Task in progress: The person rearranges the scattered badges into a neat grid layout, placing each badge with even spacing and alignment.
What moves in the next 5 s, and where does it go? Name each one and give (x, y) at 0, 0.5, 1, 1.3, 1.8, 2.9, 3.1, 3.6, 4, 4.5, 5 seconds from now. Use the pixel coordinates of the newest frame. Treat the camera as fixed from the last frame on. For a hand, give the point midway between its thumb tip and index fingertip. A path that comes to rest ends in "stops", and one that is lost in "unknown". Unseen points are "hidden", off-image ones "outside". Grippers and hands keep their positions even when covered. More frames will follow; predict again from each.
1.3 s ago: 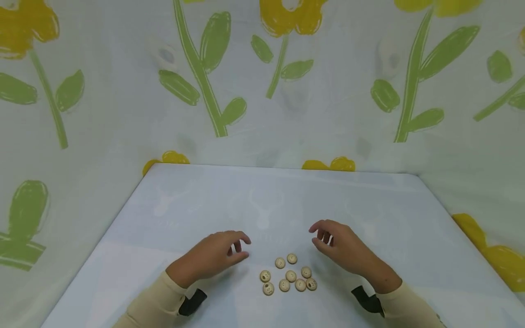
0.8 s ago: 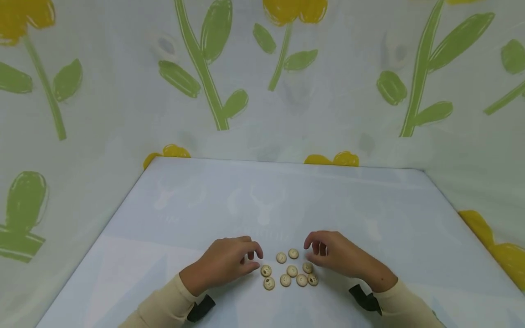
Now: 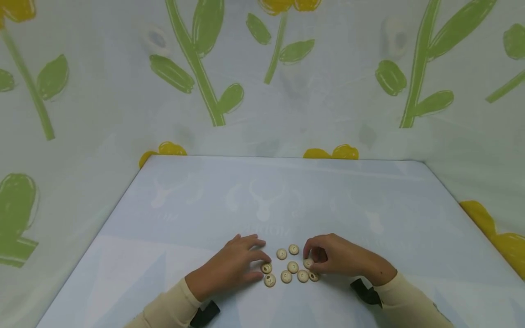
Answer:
round wooden badge: (308, 263) (309, 263) (308, 263) (309, 263) (309, 262) (307, 259) (307, 258) (307, 256) (307, 255) (307, 254) (308, 247)

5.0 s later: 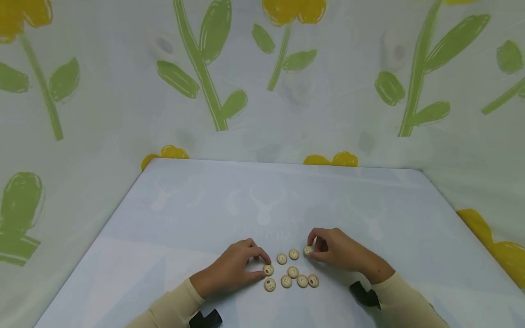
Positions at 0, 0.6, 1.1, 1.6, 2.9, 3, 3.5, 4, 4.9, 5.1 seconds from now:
round wooden badge: (308, 251) (298, 230) (294, 224) stops
right hand: (308, 253) (297, 233) (292, 227) (291, 226) (291, 226) (292, 227) (297, 237) (300, 245) (295, 257) (294, 258)

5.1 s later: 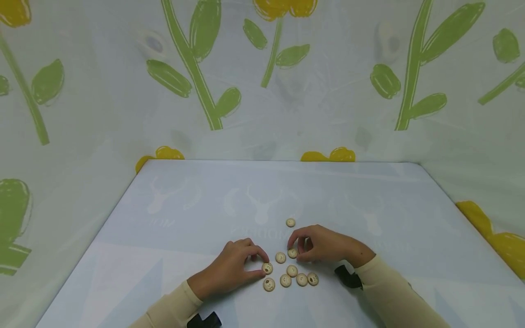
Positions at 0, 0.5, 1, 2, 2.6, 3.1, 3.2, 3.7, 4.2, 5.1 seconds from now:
round wooden badge: (292, 253) (293, 253) (293, 254) (294, 254) (295, 253) (294, 251) (295, 250) (297, 244) (300, 240) (302, 234)
right hand: (292, 257) (291, 257) (291, 257) (292, 257) (293, 257) (293, 255) (293, 253) (296, 247) (298, 244) (300, 237)

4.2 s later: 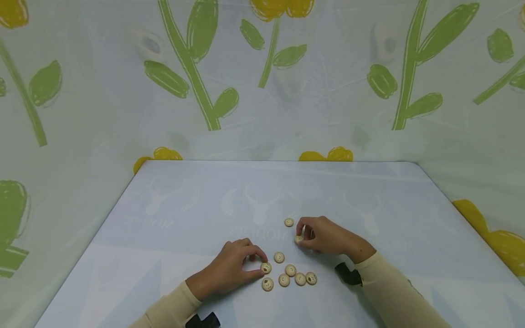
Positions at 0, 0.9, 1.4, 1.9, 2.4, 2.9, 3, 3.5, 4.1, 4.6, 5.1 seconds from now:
round wooden badge: (299, 239) (300, 233) (302, 228) stops
right hand: (296, 243) (298, 236) (299, 232) (299, 229) (300, 227) (300, 227) (299, 227) (299, 226) (297, 224) (284, 243) (281, 255)

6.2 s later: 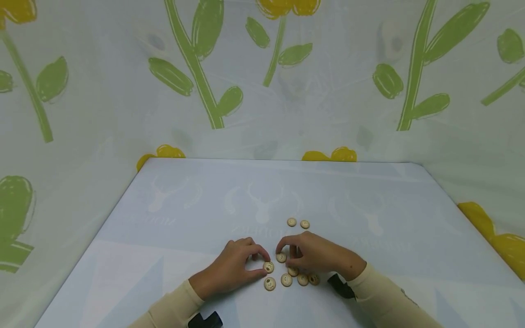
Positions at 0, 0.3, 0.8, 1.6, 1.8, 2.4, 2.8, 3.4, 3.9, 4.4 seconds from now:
round wooden badge: (281, 258) (281, 258) (281, 258) (282, 259) (282, 258) (284, 258) (285, 256) (290, 250) (292, 246) (293, 246)
right hand: (279, 261) (279, 261) (280, 262) (280, 262) (281, 262) (282, 261) (283, 259) (288, 254) (291, 250) (291, 249)

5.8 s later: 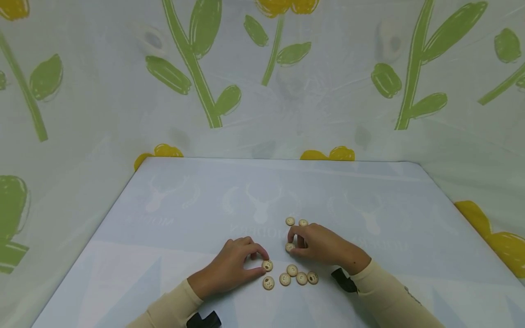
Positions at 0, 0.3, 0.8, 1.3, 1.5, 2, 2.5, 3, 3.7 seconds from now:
round wooden badge: (290, 247) (289, 247) (289, 246) (289, 247) (289, 248) (289, 247) (290, 244) (293, 241) (304, 231)
right hand: (288, 251) (288, 251) (288, 249) (287, 249) (287, 250) (287, 250) (289, 248) (292, 245) (302, 233)

